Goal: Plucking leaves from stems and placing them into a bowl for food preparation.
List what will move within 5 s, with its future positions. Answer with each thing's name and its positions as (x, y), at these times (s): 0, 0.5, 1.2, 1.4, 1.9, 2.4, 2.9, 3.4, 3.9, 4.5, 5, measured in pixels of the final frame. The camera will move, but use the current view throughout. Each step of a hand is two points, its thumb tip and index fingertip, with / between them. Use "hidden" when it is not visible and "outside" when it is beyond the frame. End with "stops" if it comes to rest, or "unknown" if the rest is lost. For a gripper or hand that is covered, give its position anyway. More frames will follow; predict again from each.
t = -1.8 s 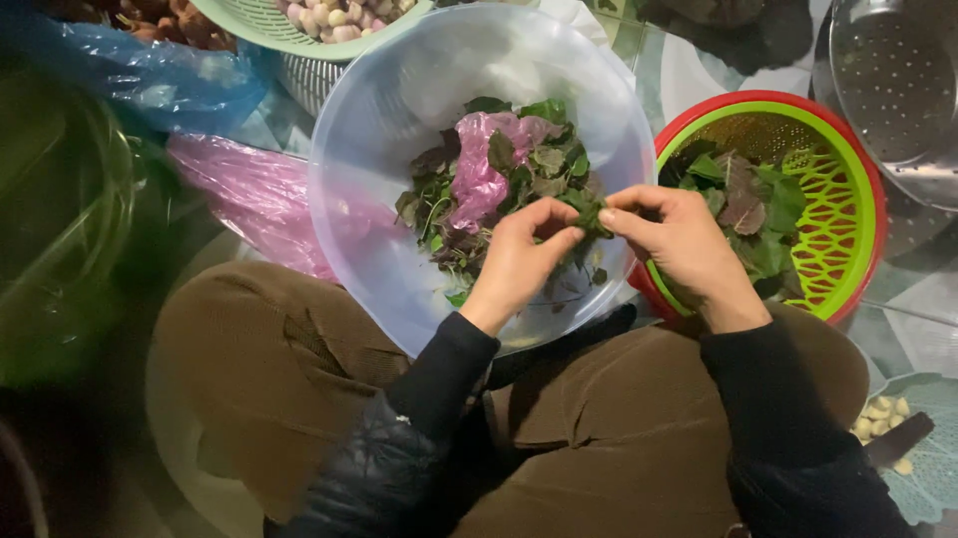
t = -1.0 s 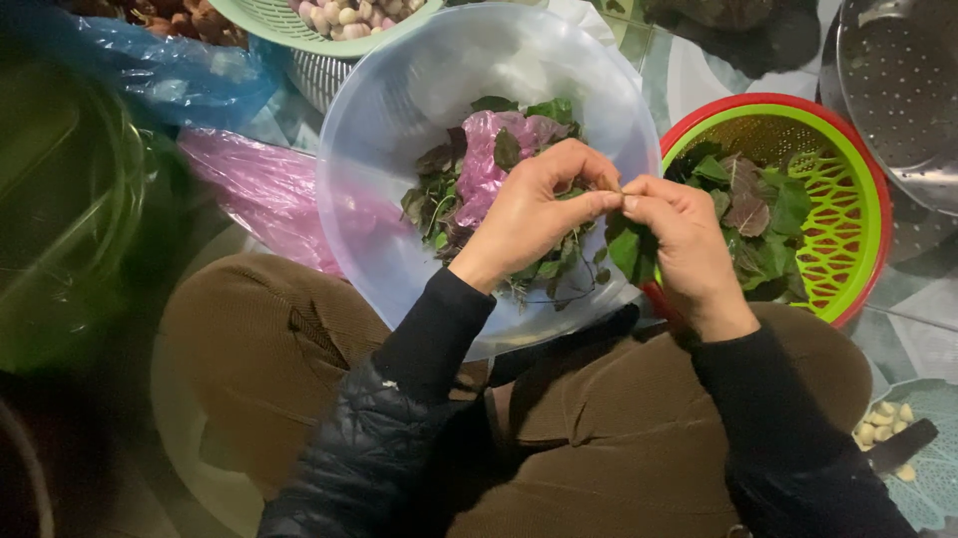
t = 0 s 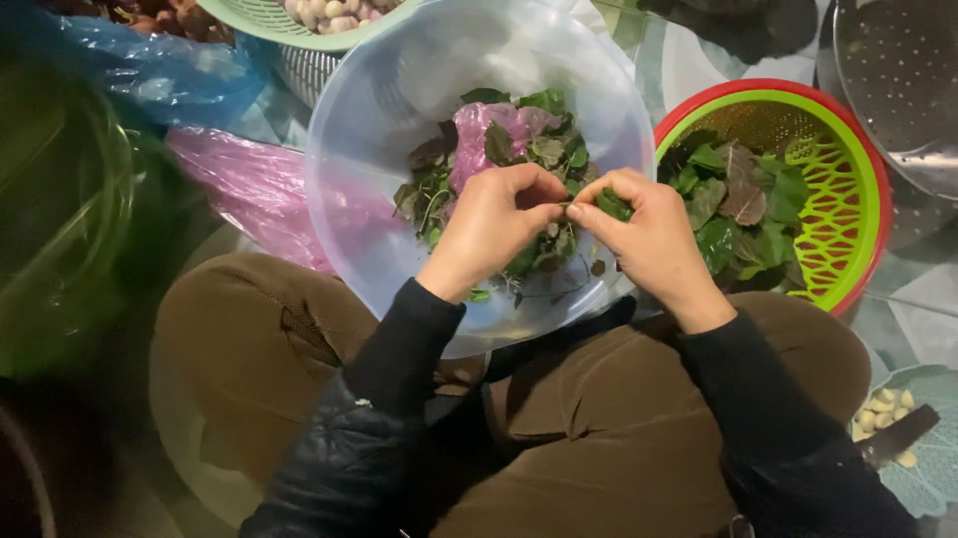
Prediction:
handful of plucked green leaves: (612, 203) (636, 193) (564, 261) (560, 264) (663, 200) (605, 235) (581, 243) (659, 202) (657, 216) (592, 224) (657, 193)
left hand: (562, 213)/(568, 197) (518, 222)/(497, 220) (534, 265)/(517, 255) (536, 243)/(533, 239) (533, 229)/(535, 205) (524, 246)/(547, 224) (526, 236)/(532, 213) (522, 254)/(523, 245) (536, 194)/(535, 194) (549, 222)/(544, 228) (527, 229)/(521, 211)
right hand: (569, 212)/(573, 201) (598, 189)/(594, 185) (538, 251)/(535, 245) (537, 255)/(533, 255) (690, 148)/(679, 153) (567, 205)/(564, 195) (544, 247)/(544, 235) (667, 155)/(654, 161) (653, 154)/(642, 161) (558, 218)/(564, 207) (631, 170)/(637, 169)

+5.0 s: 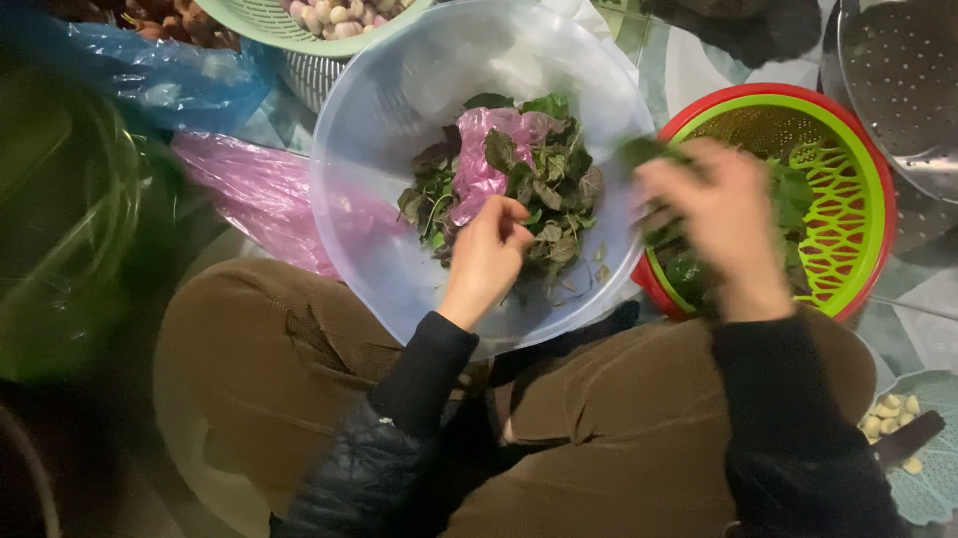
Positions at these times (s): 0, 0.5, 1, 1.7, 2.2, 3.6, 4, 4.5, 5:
handful of plucked green leaves: hidden hidden (562, 214) (549, 267) (587, 240) (581, 218) (569, 254) (620, 196) (594, 229)
left hand: (529, 236)/(523, 219) (505, 222)/(526, 174) (539, 264)/(546, 250) (529, 254)/(528, 257) (490, 209)/(500, 192) (555, 248)/(540, 227) (528, 266)/(522, 254) (512, 228)/(516, 216) (546, 237)/(540, 239)
right hand: (633, 179)/(638, 178) (676, 170)/(646, 184) (584, 229)/(577, 206) (545, 263)/(546, 277) (572, 234)/(563, 238) (565, 235)/(572, 235) (557, 276)/(559, 267) (613, 198)/(599, 204) (573, 230)/(563, 218)

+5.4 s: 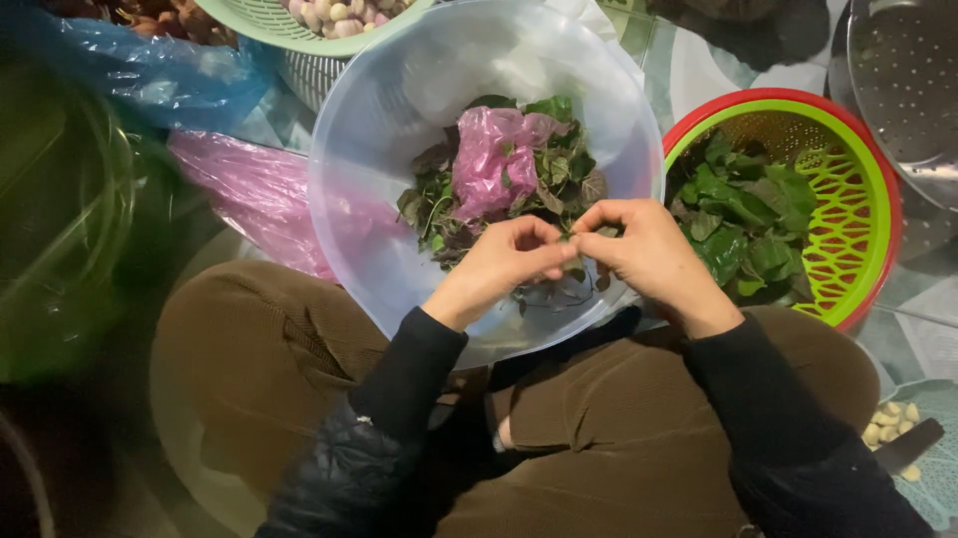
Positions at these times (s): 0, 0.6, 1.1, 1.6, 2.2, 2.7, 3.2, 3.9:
handful of plucked green leaves: (599, 239) (757, 205) hidden hidden hidden hidden hidden hidden
handful of plucked green leaves: hidden hidden hidden (597, 194) (639, 184) (632, 202) (595, 215) (595, 231)
leafy herb sprig: hidden hidden (553, 204) (549, 222) (538, 227) (542, 235) stops
left hand: (573, 252)/(563, 251) (568, 190)/(551, 144) (561, 226)/(557, 213) (559, 241)/(562, 239) (544, 222)/(542, 220) (535, 249)/(555, 202) (551, 229)/(557, 225) (538, 235)/(542, 217)
right hand: (576, 246)/(574, 243) (776, 187)/(803, 150) (620, 201)/(617, 164) (606, 210)/(606, 176) (615, 193)/(608, 176) (599, 204)/(596, 198) (584, 208)/(576, 206) (564, 238)/(574, 235)

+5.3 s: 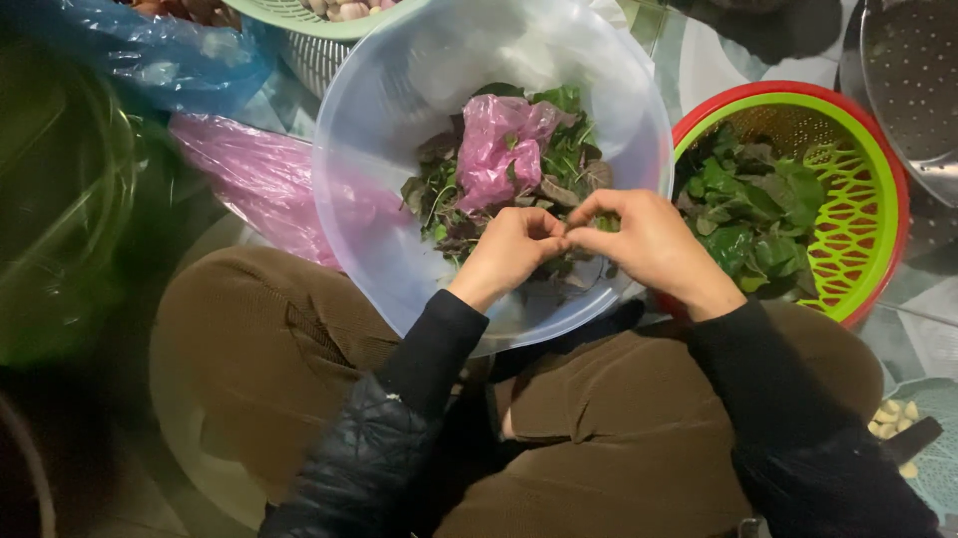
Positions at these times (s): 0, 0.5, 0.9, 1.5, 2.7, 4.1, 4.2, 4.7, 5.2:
handful of plucked green leaves: (605, 224) (612, 214) (603, 212) (605, 207) (622, 231) (683, 166) (679, 167) (621, 215) (572, 256)
left hand: (563, 247)/(563, 243) (555, 234)/(563, 233) (542, 226)/(548, 224) (553, 226)/(555, 223) (551, 245)/(556, 243) (549, 192)/(555, 191) (541, 159)/(548, 166) (542, 209)/(540, 205) (528, 254)/(537, 248)
right hand: (573, 234)/(572, 214) (580, 220)/(578, 212) (577, 224)/(563, 193) (563, 224)/(561, 206) (589, 247)/(592, 232) (702, 139)/(703, 151) (699, 139)/(699, 150) (638, 185)/(615, 175) (554, 261)/(563, 263)

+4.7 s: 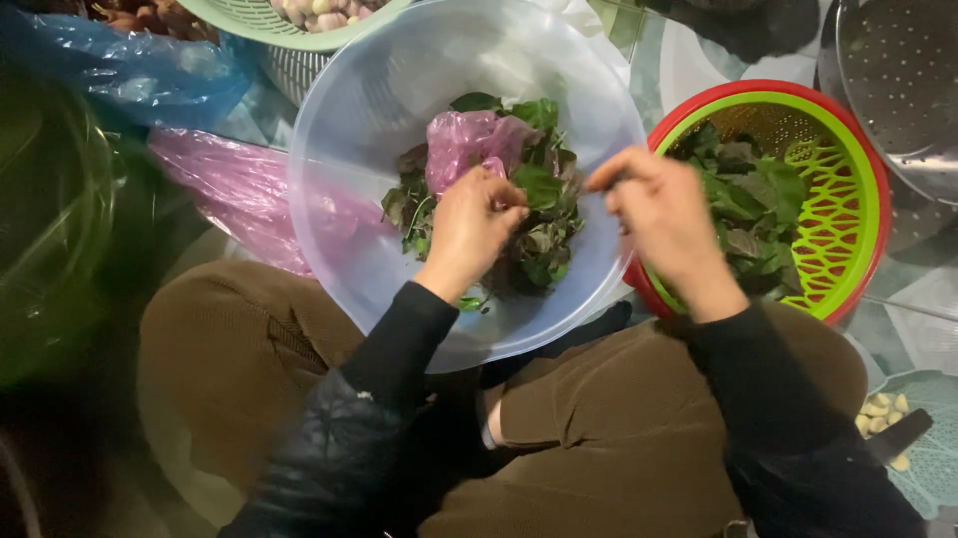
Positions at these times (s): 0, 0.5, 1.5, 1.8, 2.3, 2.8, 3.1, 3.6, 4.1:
crumpled pink plastic bag: (473, 145) (473, 145) (358, 149) (427, 178) (420, 164) (404, 170) stops
handful of plucked green leaves: (601, 221) (554, 262) (638, 195) (637, 196) (639, 194) (631, 196) (622, 193) (575, 213) (638, 169)
left hand: (525, 216)/(522, 211) (512, 260)/(522, 254) (312, 143)/(322, 151) (404, 207)/(400, 170) (389, 174)/(375, 137) (477, 174)/(483, 172) (505, 191)/(505, 191) (515, 233)/(514, 224) (519, 157)/(516, 160)
right hand: (616, 191)/(593, 181) (536, 268)/(545, 269) (624, 180)/(599, 164) (623, 191)/(597, 170) (630, 188)/(613, 158) (628, 196)/(595, 159) (611, 183)/(584, 168) (573, 198)/(566, 195) (638, 151)/(634, 145)

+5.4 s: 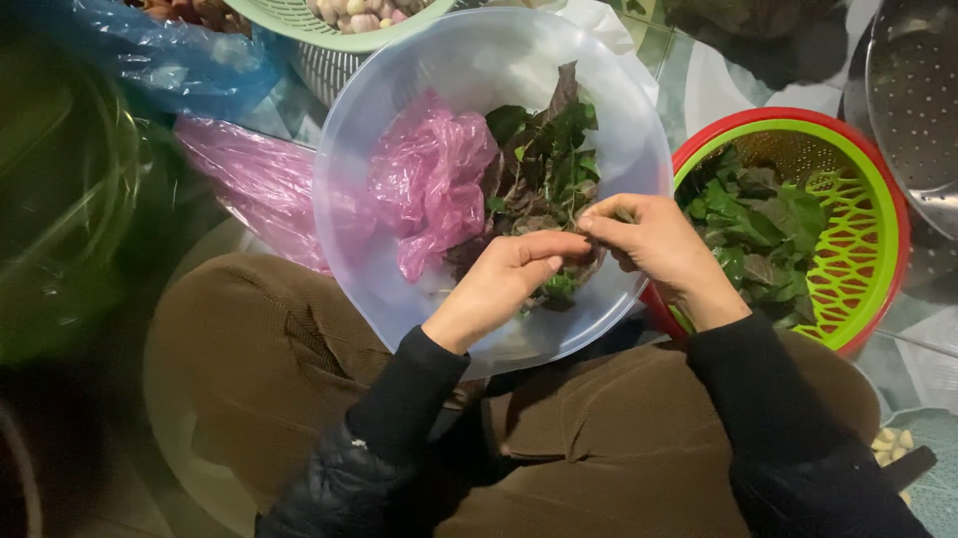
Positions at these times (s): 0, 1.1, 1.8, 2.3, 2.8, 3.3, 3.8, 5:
handful of plucked green leaves: (620, 224) (627, 218) (581, 239) (597, 234) (631, 207) (593, 234) (592, 219) hidden
left hand: (551, 261)/(588, 247) (520, 195)/(508, 190) (543, 241)/(544, 240) (524, 226)/(534, 212) (526, 194)/(526, 191) (555, 236)/(558, 227) (551, 234)/(549, 231) (544, 238)/(561, 211)
right hand: (586, 220)/(586, 220) (635, 181)/(628, 192) (558, 234)/(545, 217) (578, 233)/(575, 235) (622, 192)/(619, 193) (579, 238)/(564, 211) (602, 231)/(604, 220) (623, 206)/(614, 191)

